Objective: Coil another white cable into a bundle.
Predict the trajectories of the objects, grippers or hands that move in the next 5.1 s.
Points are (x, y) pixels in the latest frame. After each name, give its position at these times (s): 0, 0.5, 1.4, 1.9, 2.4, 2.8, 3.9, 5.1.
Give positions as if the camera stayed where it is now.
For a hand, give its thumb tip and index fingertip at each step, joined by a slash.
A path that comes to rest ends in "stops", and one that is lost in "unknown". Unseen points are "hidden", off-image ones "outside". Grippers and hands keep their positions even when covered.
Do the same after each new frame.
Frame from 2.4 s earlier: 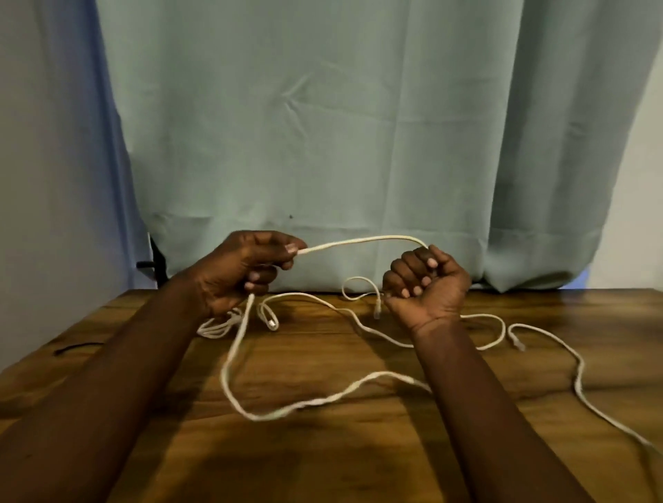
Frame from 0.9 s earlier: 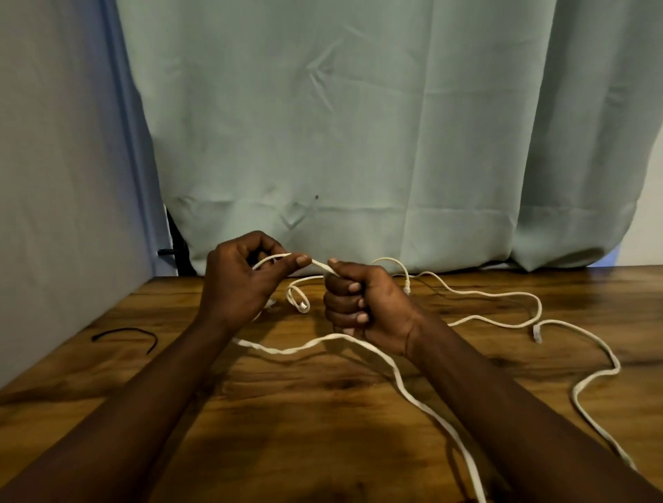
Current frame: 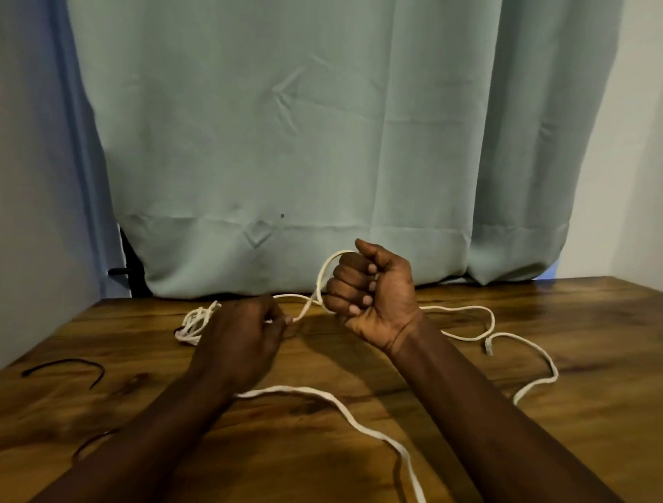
white ethernet cable: (320, 285) (331, 272) (280, 295) (278, 300) (352, 300) (332, 289) (341, 284) (279, 333)
left hand: (290, 313)/(281, 322) (323, 348)/(336, 347) (256, 299)/(266, 308) (263, 273)/(254, 287) (291, 330)/(297, 327) (306, 359)/(310, 355) (296, 319)/(298, 301) (281, 299)/(271, 318)
right hand: (353, 246)/(376, 272) (300, 277)/(314, 304) (290, 275)/(315, 311) (294, 275)/(320, 299) (389, 269)/(390, 288) (312, 286)/(313, 317) (378, 266)/(388, 286) (293, 289)/(316, 325)

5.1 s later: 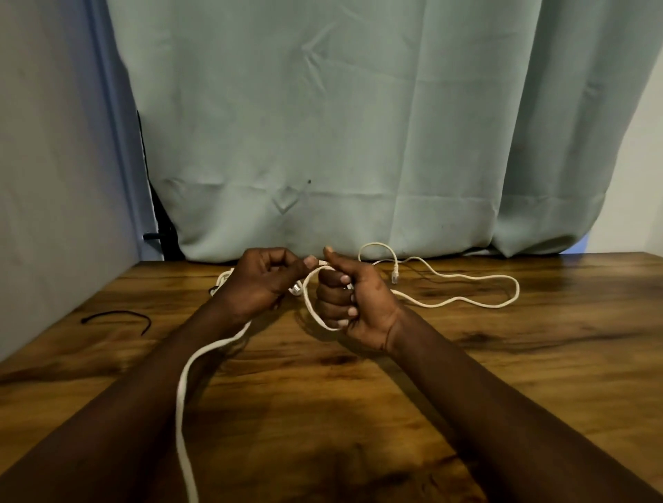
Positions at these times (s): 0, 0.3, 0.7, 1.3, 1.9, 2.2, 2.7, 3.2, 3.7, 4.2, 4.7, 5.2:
white ethernet cable: (313, 290) (333, 277) (375, 261) (406, 267) (343, 298) (340, 305) (372, 269) (382, 262) (381, 258) (337, 285) (344, 301) (345, 304)
left hand: (314, 258)/(304, 277) (313, 276)/(311, 278) (321, 302)/(325, 300) (363, 331)/(360, 330) (340, 285)/(328, 278) (332, 285)/(325, 286) (284, 244)/(285, 242) (326, 309)/(348, 298) (336, 311)/(352, 316) (325, 250)/(320, 268) (325, 251)/(352, 277) (332, 255)/(339, 289)
right hand: (326, 250)/(348, 283) (352, 239)/(366, 266) (402, 224)/(362, 229) (424, 214)/(404, 246) (341, 255)/(336, 306) (341, 265)/(361, 296) (387, 234)/(404, 262) (417, 225)/(406, 246) (359, 248)/(344, 275) (339, 255)/(338, 313) (348, 250)/(359, 291) (353, 250)/(336, 287)

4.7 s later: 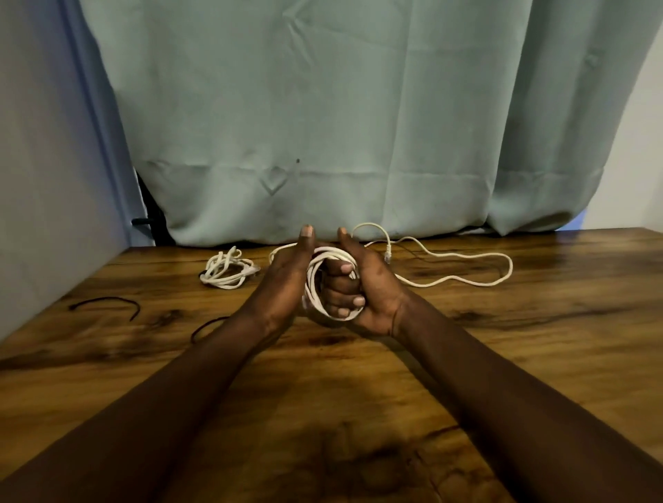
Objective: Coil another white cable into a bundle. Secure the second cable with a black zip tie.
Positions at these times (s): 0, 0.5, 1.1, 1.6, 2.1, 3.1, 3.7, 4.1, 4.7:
white ethernet cable: (331, 282) (333, 286) (328, 313) (317, 292) (300, 290) (299, 296) (285, 308) (289, 314) (296, 315)
black zip tie: (205, 326) (205, 326) (205, 326) (205, 326) hidden hidden (291, 302) (301, 268) (300, 258)
left hand: (312, 232)/(341, 259) (318, 236)/(327, 270) (328, 241)/(332, 257) (301, 238)/(314, 240) (294, 234)/(308, 252) (226, 250)/(231, 261) (255, 252)/(256, 263) (269, 263)/(273, 271) (286, 282)/(288, 290)
right hand: (335, 231)/(345, 272) (341, 230)/(323, 269) (339, 236)/(311, 265) (324, 232)/(311, 273) (312, 247)/(299, 266) (316, 250)/(314, 276) (299, 235)/(281, 293) (291, 259)/(284, 293) (292, 266)/(283, 282)

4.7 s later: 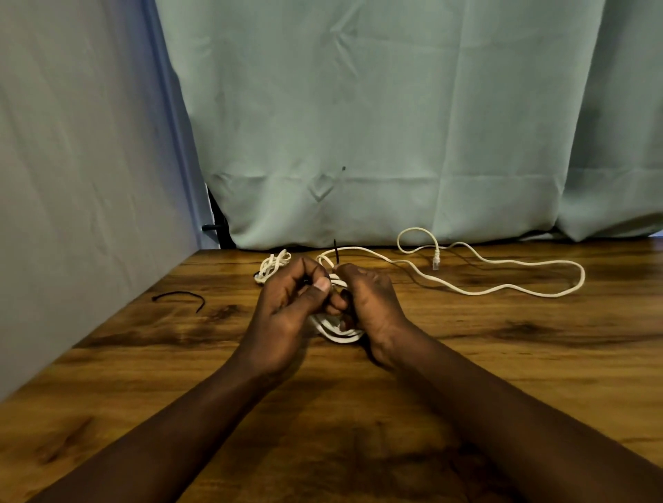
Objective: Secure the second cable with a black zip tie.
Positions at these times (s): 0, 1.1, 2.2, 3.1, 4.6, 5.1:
white ethernet cable: (337, 313) (327, 310) (328, 307) (322, 310) (298, 330) (295, 332)
black zip tie: (337, 257) (317, 257) (316, 264) (302, 269) (275, 290) (275, 299)
left hand: (326, 281)/(328, 288) (302, 258)/(300, 248) (304, 260)/(301, 247) (289, 247)/(284, 251) (256, 250)/(253, 253) (258, 260)/(257, 262)
right hand: (334, 267)/(326, 282) (323, 261)/(313, 266) (319, 265)/(317, 266) (314, 256)/(305, 269) (284, 281)/(291, 297) (281, 284)/(287, 300)

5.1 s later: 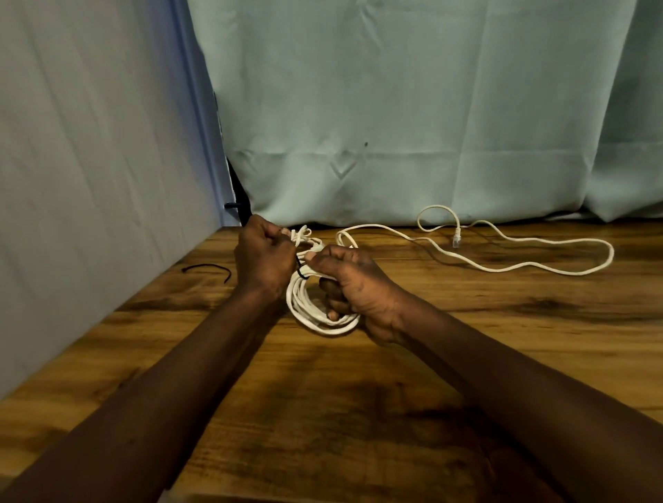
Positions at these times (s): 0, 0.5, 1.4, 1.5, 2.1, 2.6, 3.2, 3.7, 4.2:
white ethernet cable: (319, 299) (334, 286) (342, 287) (339, 286) (343, 274) (344, 273) (337, 275) (337, 276) (330, 281)
black zip tie: (299, 269) (318, 244) (329, 258) (327, 259) (342, 248) (343, 242) (335, 248) (336, 249) (326, 255)
left hand: (282, 232)/(281, 234) (293, 213)/(288, 213) (342, 271)/(333, 249) (341, 271)/(337, 255) (327, 247)/(335, 242) (334, 243)/(338, 232) (322, 248)/(330, 239) (323, 251)/(330, 243) (312, 256)/(318, 246)
right hand: (305, 254)/(312, 268) (331, 245)/(330, 259) (335, 243)/(329, 262) (334, 244)/(327, 258) (345, 254)/(338, 243) (352, 249)/(342, 240) (343, 257)/(337, 245) (340, 258)/(337, 247) (329, 268)/(328, 252)

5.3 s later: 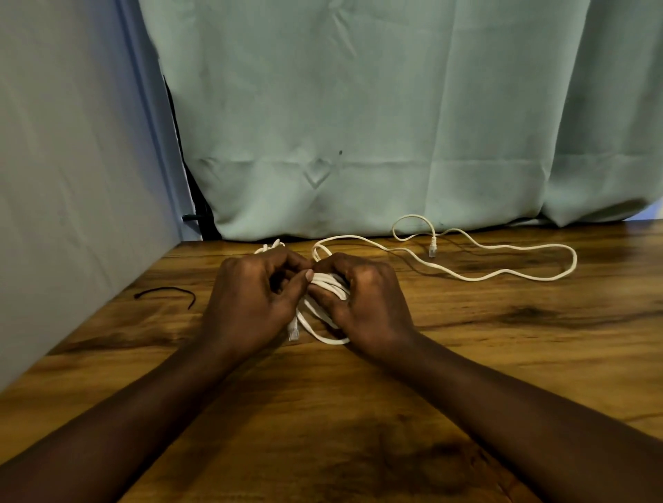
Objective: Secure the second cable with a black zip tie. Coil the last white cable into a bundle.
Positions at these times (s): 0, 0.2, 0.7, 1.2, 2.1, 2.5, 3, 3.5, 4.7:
white ethernet cable: (323, 304) (326, 304) (328, 298) (268, 296) (249, 297) stops
thin white ethernet cable: (490, 275) (490, 275) (490, 275) (490, 275) (503, 287) (502, 288) (494, 276) (486, 287) (479, 297)
left hand: (311, 271)/(314, 266) (311, 270)/(313, 268) (309, 281)/(307, 269) (246, 271)/(243, 280) (331, 252)/(343, 241) (352, 277)/(350, 266) (337, 264)/(333, 249) (313, 256)/(329, 239) (332, 246)/(339, 221)
right hand: (310, 281)/(312, 269) (310, 279)/(312, 269) (317, 266)/(327, 262) (337, 254)/(333, 276) (366, 255)/(359, 263) (347, 280)/(349, 264) (347, 282)/(341, 250) (350, 275)/(340, 279) (339, 241)/(333, 261)

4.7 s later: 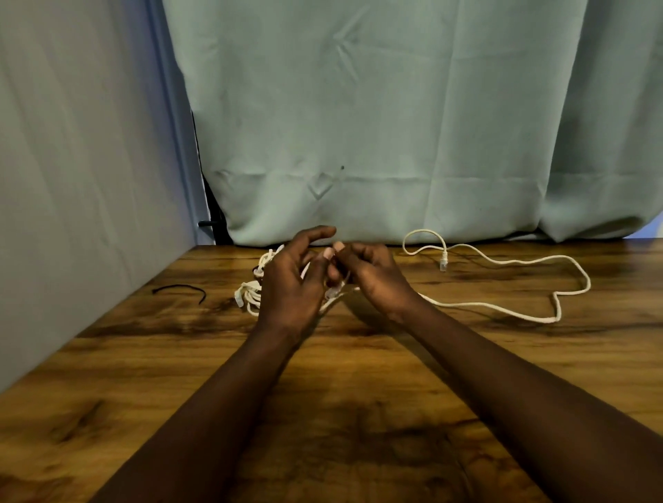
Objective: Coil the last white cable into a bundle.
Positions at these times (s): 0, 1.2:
thin white ethernet cable: (466, 304) (406, 294)
left hand: (327, 250)/(334, 228) (375, 253)/(357, 264)
right hand: (335, 246)/(329, 264) (405, 202)/(407, 222)

